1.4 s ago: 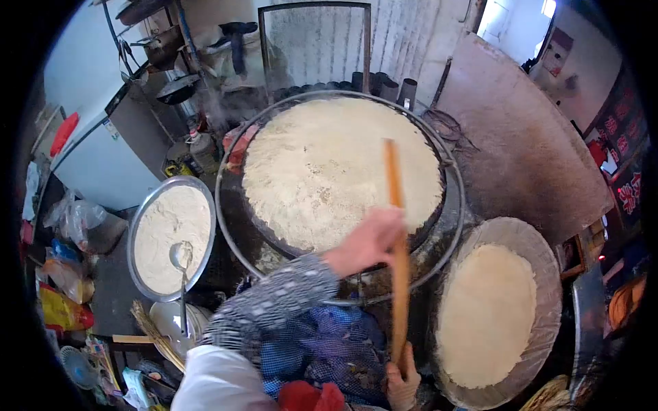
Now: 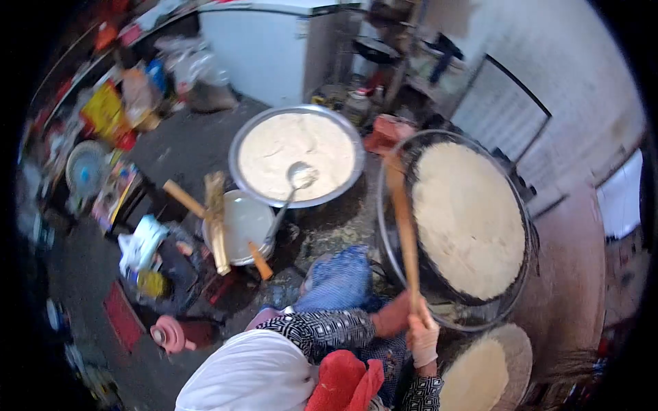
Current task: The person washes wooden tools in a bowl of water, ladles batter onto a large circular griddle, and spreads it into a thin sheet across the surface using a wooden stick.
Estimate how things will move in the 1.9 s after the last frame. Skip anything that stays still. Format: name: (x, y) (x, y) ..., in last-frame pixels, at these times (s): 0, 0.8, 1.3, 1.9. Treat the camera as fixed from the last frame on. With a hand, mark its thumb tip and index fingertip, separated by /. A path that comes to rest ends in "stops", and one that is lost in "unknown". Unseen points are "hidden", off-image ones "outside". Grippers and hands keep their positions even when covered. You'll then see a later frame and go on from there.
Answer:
blue flat scraper: hidden outside outside (466, 368)
left hand: (418, 316)/(424, 308) (371, 329)/(385, 318) (400, 335)/(420, 307) (434, 294)/(440, 272)
right hand: (411, 319)/(418, 303) (380, 385)/(409, 373) outside (447, 372)/(455, 364)

